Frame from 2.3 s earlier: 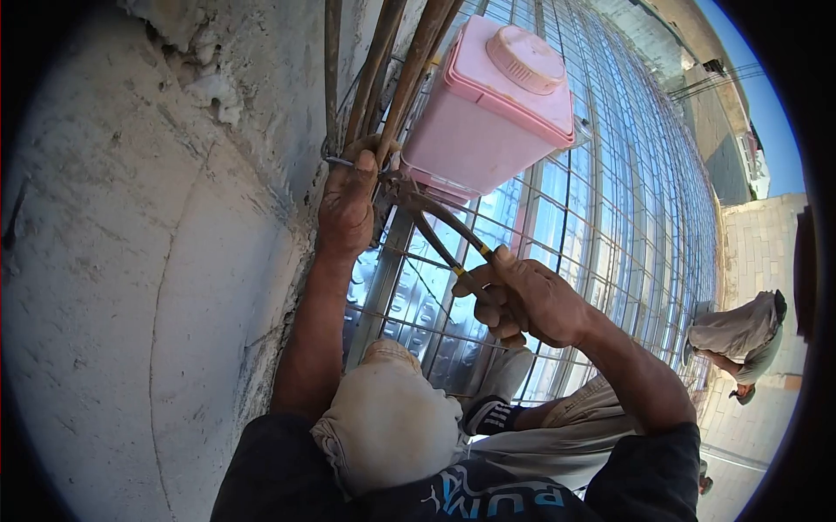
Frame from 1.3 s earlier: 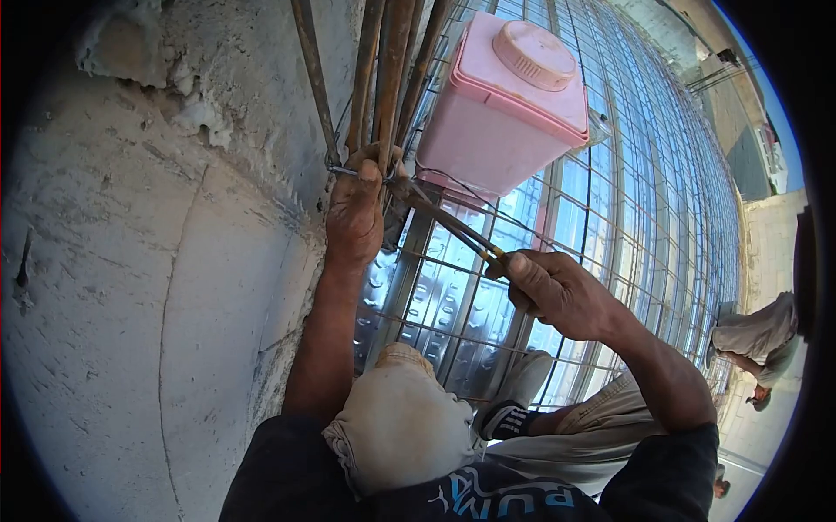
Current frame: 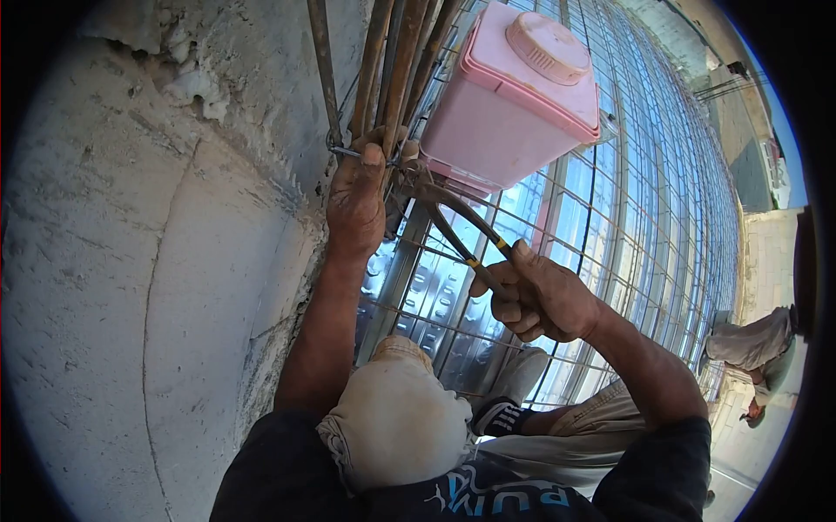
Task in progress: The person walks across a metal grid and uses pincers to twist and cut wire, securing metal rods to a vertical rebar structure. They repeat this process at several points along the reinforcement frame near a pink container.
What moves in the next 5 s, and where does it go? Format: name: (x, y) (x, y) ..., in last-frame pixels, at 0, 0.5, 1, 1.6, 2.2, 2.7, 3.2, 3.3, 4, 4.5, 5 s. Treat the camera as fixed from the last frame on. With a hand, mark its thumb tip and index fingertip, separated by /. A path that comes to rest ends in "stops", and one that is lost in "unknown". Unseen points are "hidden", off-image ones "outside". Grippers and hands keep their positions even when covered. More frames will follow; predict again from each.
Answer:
steel pincers with yellow bands: (468, 235) (530, 252) hidden hidden (523, 230) (520, 229) (507, 231) (507, 223) (495, 260) (479, 249) (462, 291)
left hand: (370, 152)/(391, 131) (464, 175)/(487, 202) (415, 147)/(426, 158) (417, 152)/(472, 159) (450, 146)/(465, 184) (425, 176)/(461, 192) (442, 154)/(462, 189) (443, 148)/(465, 182) (443, 165)/(460, 193) (428, 201)/(432, 210) (378, 263)/(400, 273)
right hand: (527, 234)/(481, 300) (517, 230)/(493, 297) (475, 242)/(486, 212) (459, 279)/(444, 262) (504, 255)/(532, 206) (495, 260)/(488, 255) (498, 270)/(505, 209) (502, 255)/(516, 192) (497, 288)/(467, 293) (505, 236)/(487, 271) (497, 266)/(501, 258)

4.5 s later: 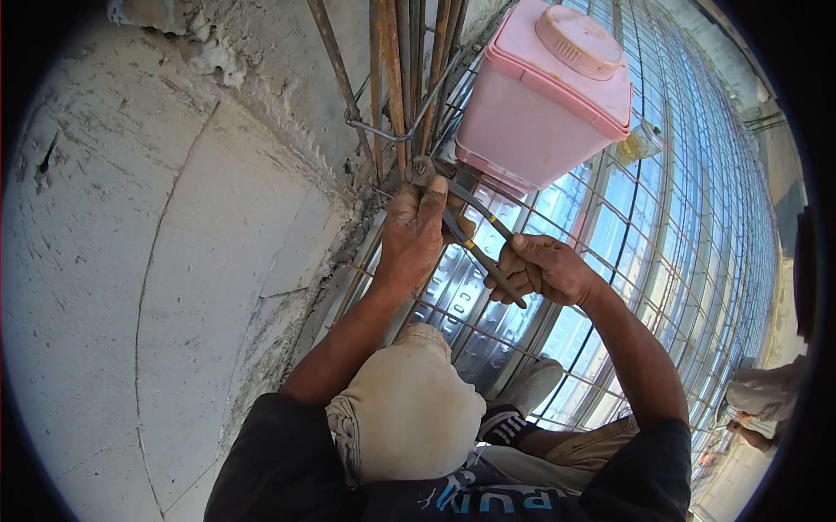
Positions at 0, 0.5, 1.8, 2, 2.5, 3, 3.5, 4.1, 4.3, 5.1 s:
steel pincers with yellow bands: (473, 227) (481, 281) (462, 306) stops
short piece of tie wire: hidden hidden (448, 251) (477, 196) (320, 129) (277, 41) outside outside outside outside
left hand: (441, 183)/(448, 194) (397, 245)/(420, 259) outside/(384, 17) outside/(376, 17) outside/(397, 5) outside outside outside outside unknown
right hand: (520, 229)/(500, 264) (518, 265)/(525, 259) (490, 272)/(475, 261) (541, 257)/(516, 229) (303, 178)/(321, 161) (265, 40)/(298, 39) outside unknown

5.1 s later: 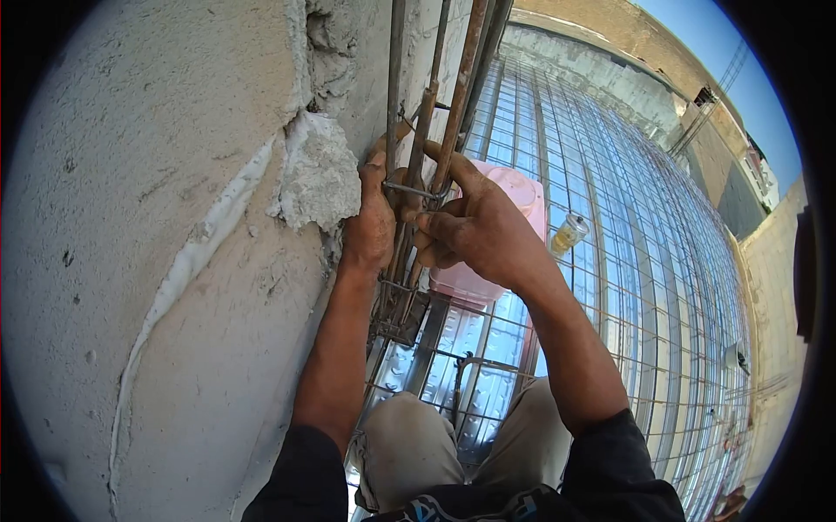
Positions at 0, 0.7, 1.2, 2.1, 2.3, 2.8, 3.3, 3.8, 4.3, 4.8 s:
short piece of tie wire: (410, 176) (407, 192) (403, 214) hidden hidden hidden hidden (395, 223) (398, 208) (402, 192)
left hand: (374, 150)/(403, 131) (371, 166)/(393, 150) (374, 188)/(398, 156) (385, 202)/(403, 198) (383, 176)/(407, 168) (377, 156)/(423, 170) (373, 156)/(412, 169) (386, 156)/(416, 174) (382, 165)/(416, 161) (384, 161)/(417, 162)
right hand: (428, 220)/(438, 162) (422, 221)/(404, 159) (433, 228)/(465, 184) (379, 213)/(387, 185) (389, 215)/(391, 197) (405, 216)/(410, 198) (405, 219)/(415, 202) (402, 250)/(409, 226) (387, 208)/(406, 204) (422, 191)/(420, 193)

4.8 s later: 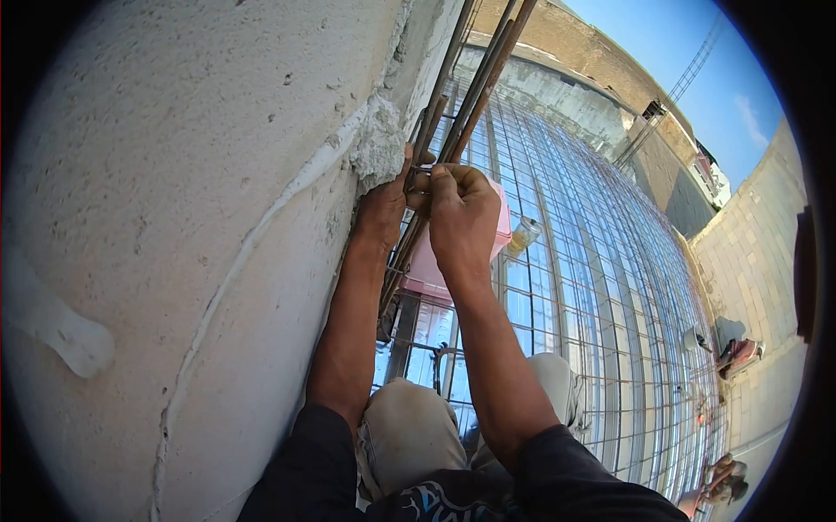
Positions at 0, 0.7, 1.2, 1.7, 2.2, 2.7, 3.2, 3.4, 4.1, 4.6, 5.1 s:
steel pincers with yellow bands: (444, 368) (444, 368) (446, 374) (466, 351) (479, 304) (555, 268) (550, 291) (481, 341) (447, 276) (473, 275) (442, 247)
right hand: (439, 168)/(433, 172) (450, 268)/(443, 271) (438, 373)/(450, 351) (468, 340)/(470, 345) (495, 290)/(481, 295) (553, 241)/(549, 260) (576, 256)/(548, 260) (470, 315)/(469, 321) (439, 245)/(431, 243) (437, 229)/(436, 231) (417, 269)/(421, 253)

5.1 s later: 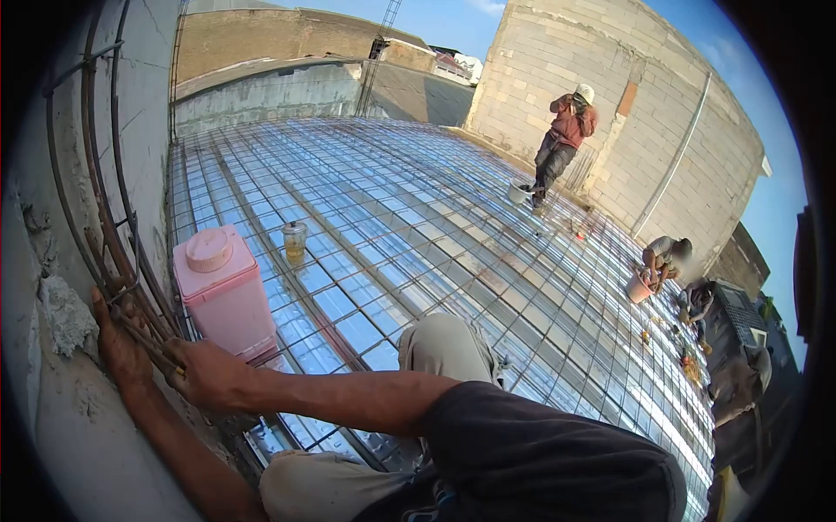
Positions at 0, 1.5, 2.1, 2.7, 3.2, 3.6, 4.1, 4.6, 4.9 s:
steel pincers with yellow bands: (159, 352) (171, 364) (174, 365) (173, 363) (182, 350) (184, 351) (179, 361) stops
left hand: (94, 292)/(113, 281) (92, 290)/(114, 282) (97, 296)/(120, 285) (96, 305)/(110, 290) (94, 313)/(100, 300) (94, 313)/(100, 299) (92, 311)/(101, 297) (97, 308)/(112, 291) (97, 295)/(118, 284)
right hand: (173, 376)/(172, 357) (179, 379)/(195, 393) (203, 351)/(181, 403) (194, 382)/(192, 389) (198, 384)/(210, 399) (210, 391)/(214, 334) (201, 366)/(202, 394) (197, 393)/(202, 375) (198, 359)/(198, 392)

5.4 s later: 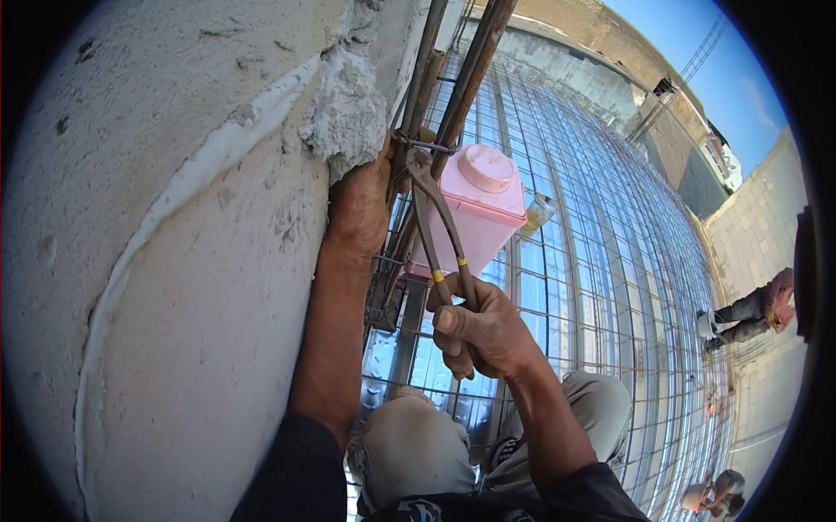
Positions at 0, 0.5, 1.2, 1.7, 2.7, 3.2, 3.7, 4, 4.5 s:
steel pincers with yellow bands: (445, 256) (443, 257) (442, 258) (448, 250) (411, 245) (412, 249) (404, 250) (407, 244) (400, 245)
short piece of tie wire: (404, 144) (401, 142) (402, 141) (399, 141) (390, 143) (380, 145) (377, 144) (376, 144) (369, 146)
left hand: (378, 129)/(413, 132) (377, 131)/(411, 128) (379, 134)/(416, 131) (380, 136)/(414, 133) (378, 136)/(411, 131) (377, 137)/(406, 132) (373, 138)/(390, 138) (393, 168)/(390, 150) (421, 178)/(397, 148)
right hand: (439, 305)/(431, 307) (447, 289)/(451, 269) (453, 296)/(417, 304) (437, 284)/(462, 263) (406, 308)/(398, 298) (425, 292)/(418, 260) (451, 257)/(387, 302) (420, 288)/(405, 289) (406, 285)/(405, 263)

